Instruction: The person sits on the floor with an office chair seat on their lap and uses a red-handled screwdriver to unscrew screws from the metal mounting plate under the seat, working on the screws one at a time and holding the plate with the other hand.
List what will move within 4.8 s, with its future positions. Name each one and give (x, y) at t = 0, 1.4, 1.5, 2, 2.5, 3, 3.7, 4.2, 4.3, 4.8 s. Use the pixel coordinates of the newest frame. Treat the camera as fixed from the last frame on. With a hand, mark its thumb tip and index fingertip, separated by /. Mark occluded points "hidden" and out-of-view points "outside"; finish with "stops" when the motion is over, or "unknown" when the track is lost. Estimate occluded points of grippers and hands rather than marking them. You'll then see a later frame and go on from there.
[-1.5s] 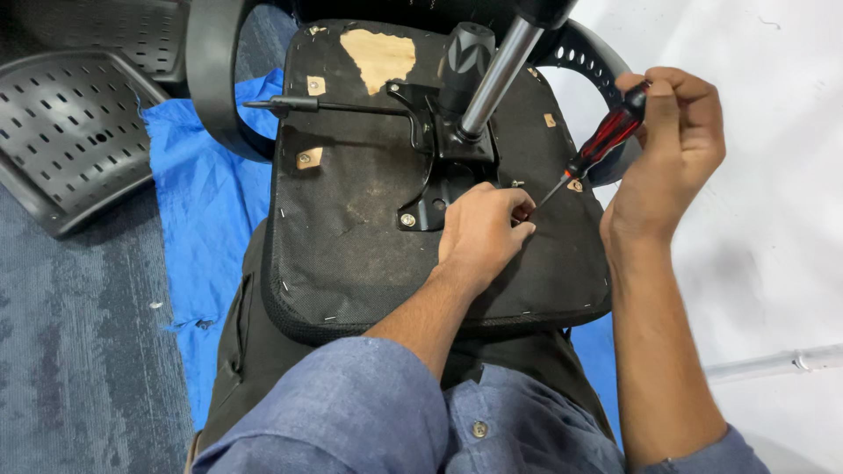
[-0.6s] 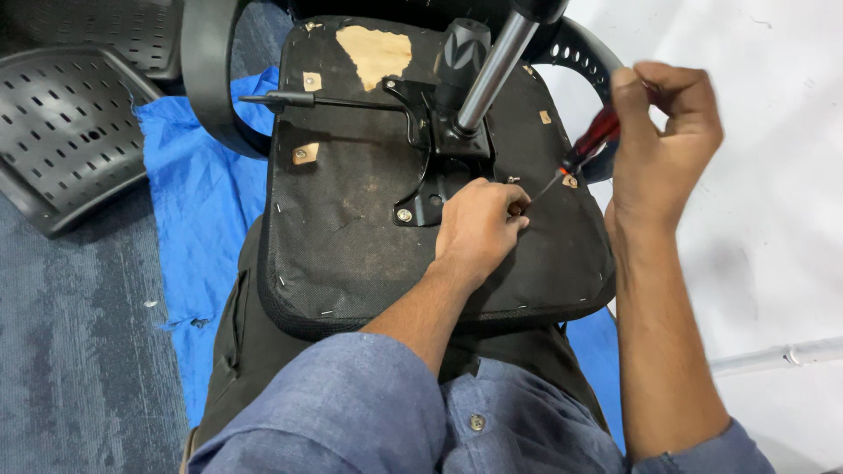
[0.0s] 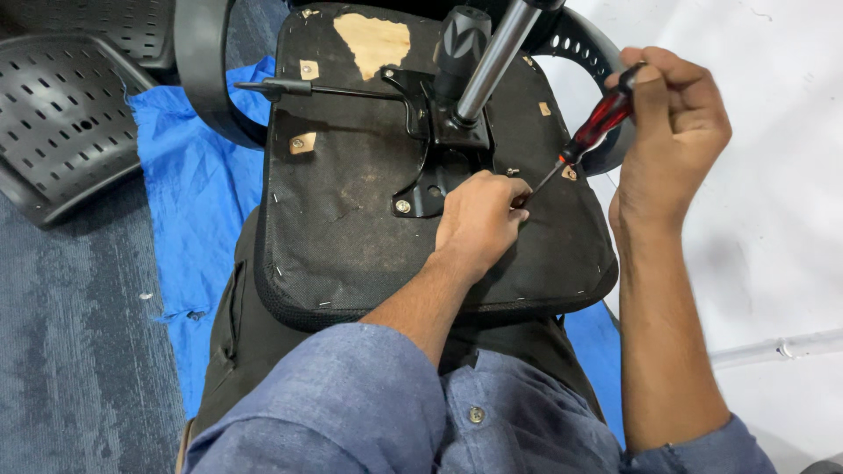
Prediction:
right hand: (640, 83)/(645, 77) (639, 84)/(642, 85) (629, 64)/(650, 76) (638, 67)/(665, 79) (631, 64)/(652, 76) (622, 70)/(653, 80) (635, 94)/(640, 90) (627, 83)/(632, 80) (617, 68)/(639, 72) (616, 67)/(641, 75)

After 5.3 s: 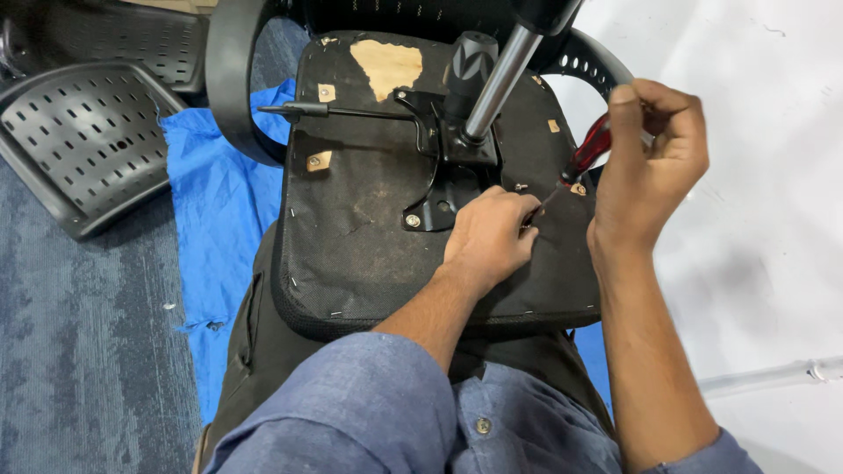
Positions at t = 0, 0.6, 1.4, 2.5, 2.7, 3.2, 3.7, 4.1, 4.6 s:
right hand: (624, 81)/(632, 82) (629, 101)/(634, 97) (642, 104)/(630, 95) (614, 91)/(632, 94) (631, 82)/(635, 95) (642, 102)/(632, 100) (639, 106)/(630, 97) (638, 102)/(630, 96) (623, 103)/(624, 99)

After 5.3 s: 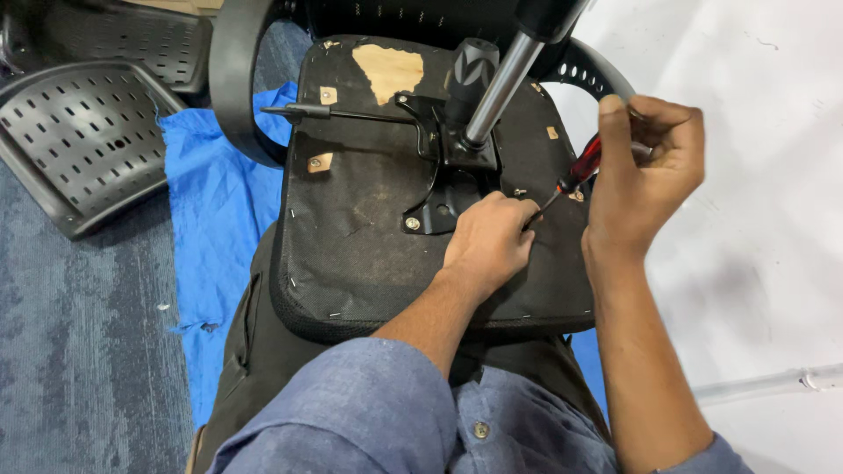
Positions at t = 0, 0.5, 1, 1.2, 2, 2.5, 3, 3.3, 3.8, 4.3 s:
right hand: (611, 93)/(629, 106) (612, 108)/(628, 123) (626, 110)/(626, 104) (604, 100)/(628, 109) (619, 103)/(623, 103) (616, 99)/(627, 102) (611, 106)/(625, 107) (625, 109)/(624, 111) (604, 106)/(618, 106) (602, 93)/(621, 111)

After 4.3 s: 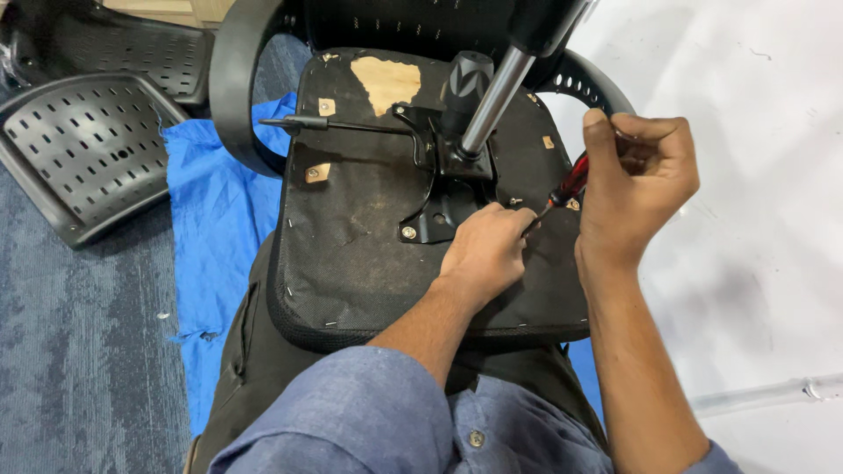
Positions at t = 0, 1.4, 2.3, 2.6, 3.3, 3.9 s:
right hand: (596, 107)/(616, 124) (601, 113)/(617, 123) (609, 111)/(618, 119) (597, 113)/(615, 125) (613, 137)/(618, 130) (596, 113)/(616, 125)

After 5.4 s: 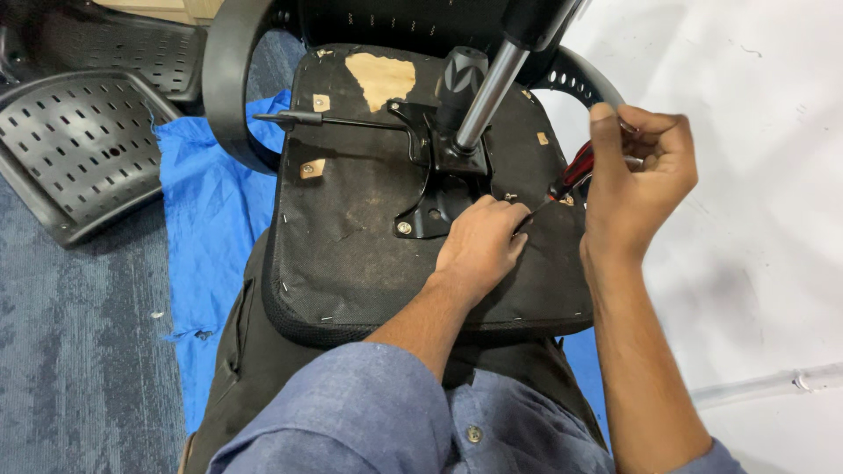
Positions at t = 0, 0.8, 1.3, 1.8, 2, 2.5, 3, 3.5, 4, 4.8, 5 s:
left hand: (520, 234)/(524, 223) (517, 234)/(525, 220) (521, 239)/(524, 227) (520, 235)/(524, 224) (516, 236)/(521, 228) (514, 240)/(515, 229) (515, 238)/(508, 228) stops
right hand: (603, 105)/(615, 117) (597, 111)/(613, 122) (596, 105)/(601, 114) (611, 108)/(606, 106) (598, 116)/(617, 106) (594, 119)/(601, 114) (602, 117)/(604, 119) (596, 115)/(608, 111) (591, 115)/(602, 120) (581, 112)/(604, 116) (604, 117)/(601, 112)

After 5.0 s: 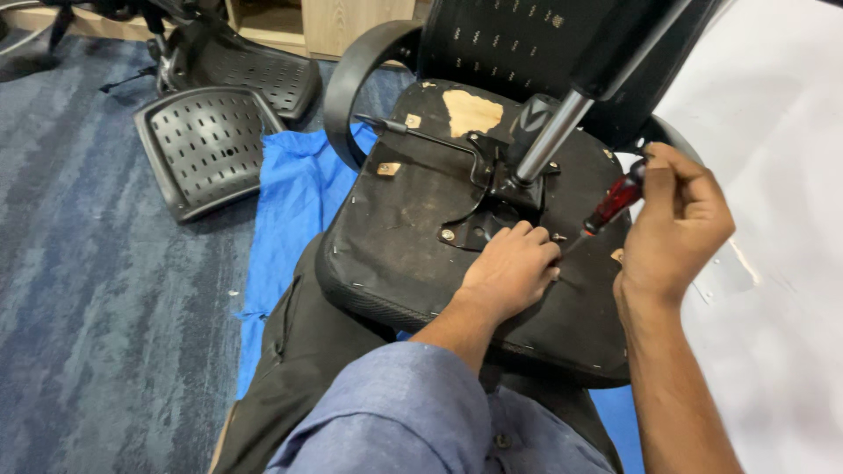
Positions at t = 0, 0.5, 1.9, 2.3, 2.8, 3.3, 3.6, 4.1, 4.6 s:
right hand: (654, 163)/(651, 158) (649, 152)/(657, 151) (667, 173)/(669, 173) (653, 169)/(655, 169) (642, 161)/(651, 160) (635, 155)/(658, 166) (649, 171)/(651, 171) (643, 164)/(649, 166) (640, 155)/(652, 165)

